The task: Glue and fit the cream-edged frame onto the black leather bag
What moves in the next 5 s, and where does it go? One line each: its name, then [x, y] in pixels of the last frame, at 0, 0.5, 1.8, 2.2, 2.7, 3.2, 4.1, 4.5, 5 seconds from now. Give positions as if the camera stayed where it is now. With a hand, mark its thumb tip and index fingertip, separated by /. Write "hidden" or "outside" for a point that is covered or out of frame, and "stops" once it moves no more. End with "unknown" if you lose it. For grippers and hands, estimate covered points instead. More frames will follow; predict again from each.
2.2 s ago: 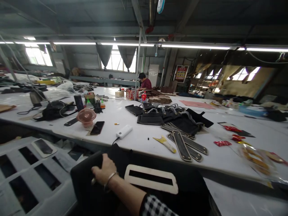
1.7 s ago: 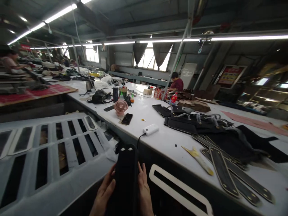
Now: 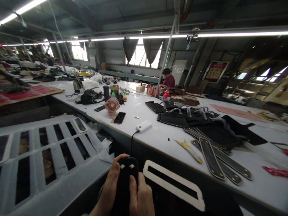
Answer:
black leather bag with studded base: [125, 187] [124, 192] [121, 192] [120, 192] [121, 196] [126, 202] [125, 197] [122, 198] [119, 199]
left hand: [118, 163]/[126, 158] [114, 161]/[127, 158] [114, 158]/[128, 161] [113, 160]/[128, 163] [124, 165]/[128, 165] [122, 161]/[130, 165] [120, 162]/[127, 168] [121, 163]/[127, 162] [119, 162]/[124, 164]
right hand: [134, 176]/[129, 181] [139, 180]/[135, 189] [134, 179]/[139, 162] [132, 175]/[129, 167] [129, 201]/[123, 210] unknown

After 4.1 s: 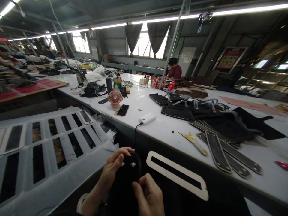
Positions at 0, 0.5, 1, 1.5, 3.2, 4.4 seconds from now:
black leather bag with studded base: [127, 185] [125, 185] [121, 186] [127, 183] [109, 191] [115, 188]
left hand: [122, 153]/[129, 158] [124, 153]/[129, 153] [121, 152]/[127, 154] [123, 163]/[123, 149] outside/[61, 198] [107, 178]/[109, 159]
right hand: [136, 181]/[138, 192] [135, 178]/[136, 189] [128, 171]/[128, 175] [135, 164]/[134, 174] [126, 152]/[131, 155] [117, 176]/[124, 167]

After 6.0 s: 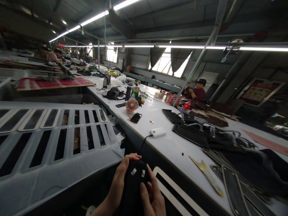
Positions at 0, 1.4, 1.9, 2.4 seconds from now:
black leather bag with studded base: [134, 189] [135, 210] [138, 204] [136, 202]
left hand: [128, 158]/[139, 162] [137, 165]/[141, 165] [132, 161]/[146, 166] [135, 165]/[146, 166]

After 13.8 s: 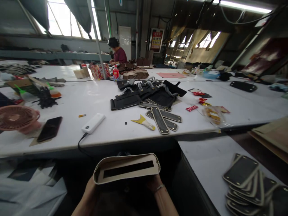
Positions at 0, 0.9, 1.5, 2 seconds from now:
right hand: [149, 161]/[145, 166] [151, 160]/[149, 160] [149, 157]/[150, 162] [156, 155]/[150, 160]

